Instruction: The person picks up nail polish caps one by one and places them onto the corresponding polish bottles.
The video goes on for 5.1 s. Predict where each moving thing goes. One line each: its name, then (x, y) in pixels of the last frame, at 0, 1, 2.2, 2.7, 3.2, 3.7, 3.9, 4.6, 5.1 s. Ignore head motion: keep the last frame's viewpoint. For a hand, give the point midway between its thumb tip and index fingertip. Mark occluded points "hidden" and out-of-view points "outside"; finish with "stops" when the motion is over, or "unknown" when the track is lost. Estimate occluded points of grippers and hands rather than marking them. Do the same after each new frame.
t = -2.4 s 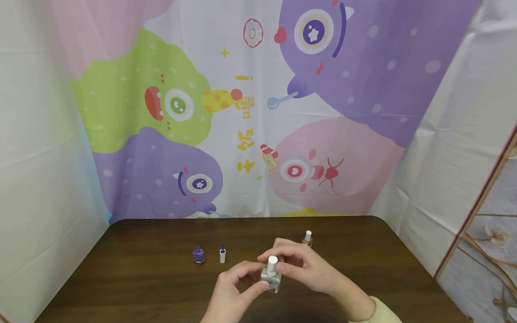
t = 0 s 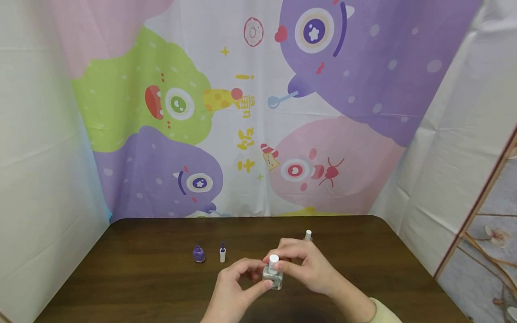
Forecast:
clear nail polish bottle with white cap: (273, 275) (275, 275) (312, 242) (316, 239) (315, 239) (316, 242) (317, 245) (318, 252) (318, 256)
left hand: (268, 269) (269, 270) (208, 234) (197, 234) (197, 237) (201, 245) (201, 246) (201, 250) (201, 252)
right hand: (267, 259) (275, 260) (310, 228) (314, 227) (313, 227) (313, 231) (314, 233) (314, 240) (314, 244)

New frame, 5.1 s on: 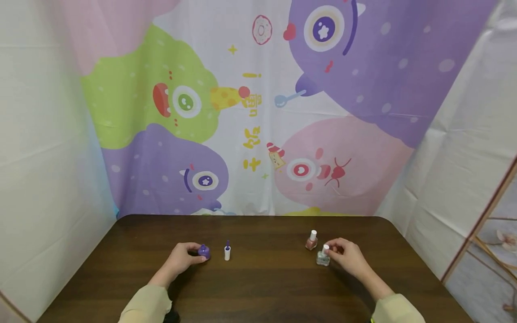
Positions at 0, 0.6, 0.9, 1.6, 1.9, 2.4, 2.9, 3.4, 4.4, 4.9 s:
right hand: (320, 244) (319, 241) (315, 233) (286, 228) (274, 226) (260, 227) (251, 229) (240, 235) (226, 247) (226, 247)

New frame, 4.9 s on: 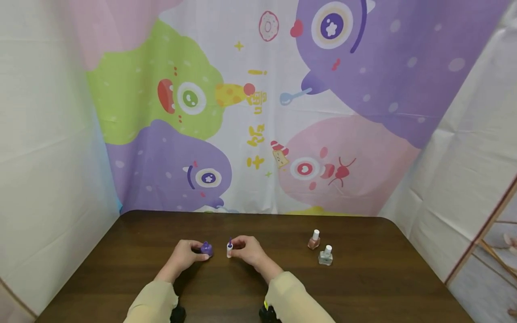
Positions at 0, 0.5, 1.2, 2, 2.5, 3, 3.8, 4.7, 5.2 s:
purple nail polish bottle: (207, 249) (207, 250) (207, 248) (213, 235) (214, 226) (218, 217) (229, 224) (251, 243) (261, 256)
white cap with purple brush: (229, 250) (231, 251) (247, 243) (271, 228) (288, 216) (296, 209) (304, 207) (305, 224) (301, 231)
left hand: (207, 248) (207, 248) (208, 246) (215, 235) (216, 226) (220, 219) (233, 224) (253, 243) (262, 254)
right hand: (228, 245) (230, 246) (244, 236) (268, 222) (284, 212) (290, 204) (297, 202) (300, 219) (297, 226)

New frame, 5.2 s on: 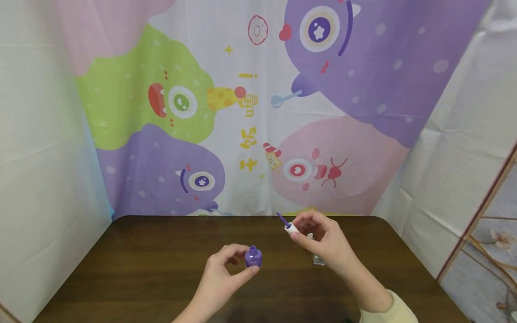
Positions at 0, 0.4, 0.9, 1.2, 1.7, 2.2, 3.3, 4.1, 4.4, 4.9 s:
purple nail polish bottle: (254, 257) (256, 264) (256, 268) (256, 269) (255, 269) (255, 272) (259, 274) (262, 275) (264, 275) (268, 275)
white cap with purple brush: (293, 231) (293, 239) (293, 244) (293, 246) (293, 250) (292, 254) (287, 259) (284, 261) (282, 259) (279, 256)
left hand: (254, 256) (257, 261) (256, 266) (256, 267) (256, 266) (257, 268) (261, 269) (264, 270) (266, 270) (269, 271)
right hand: (289, 227) (285, 233) (284, 239) (283, 243) (282, 248) (281, 252) (276, 257) (273, 259) (271, 258) (269, 256)

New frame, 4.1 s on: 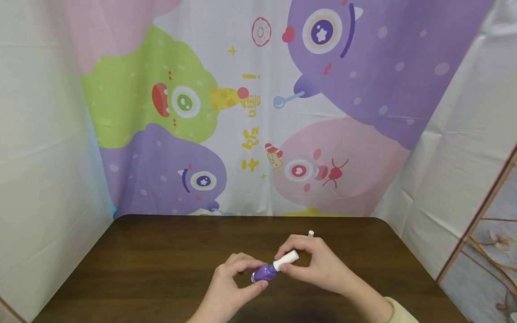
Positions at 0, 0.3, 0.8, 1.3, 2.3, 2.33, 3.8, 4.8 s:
purple nail polish bottle: (264, 274) (266, 274) (270, 274) (271, 273) stops
white cap with purple brush: (286, 260) (284, 258) (281, 254) stops
right hand: (275, 258) (273, 257) (271, 255) (271, 254) (275, 250) (276, 251) (273, 241) (276, 242)

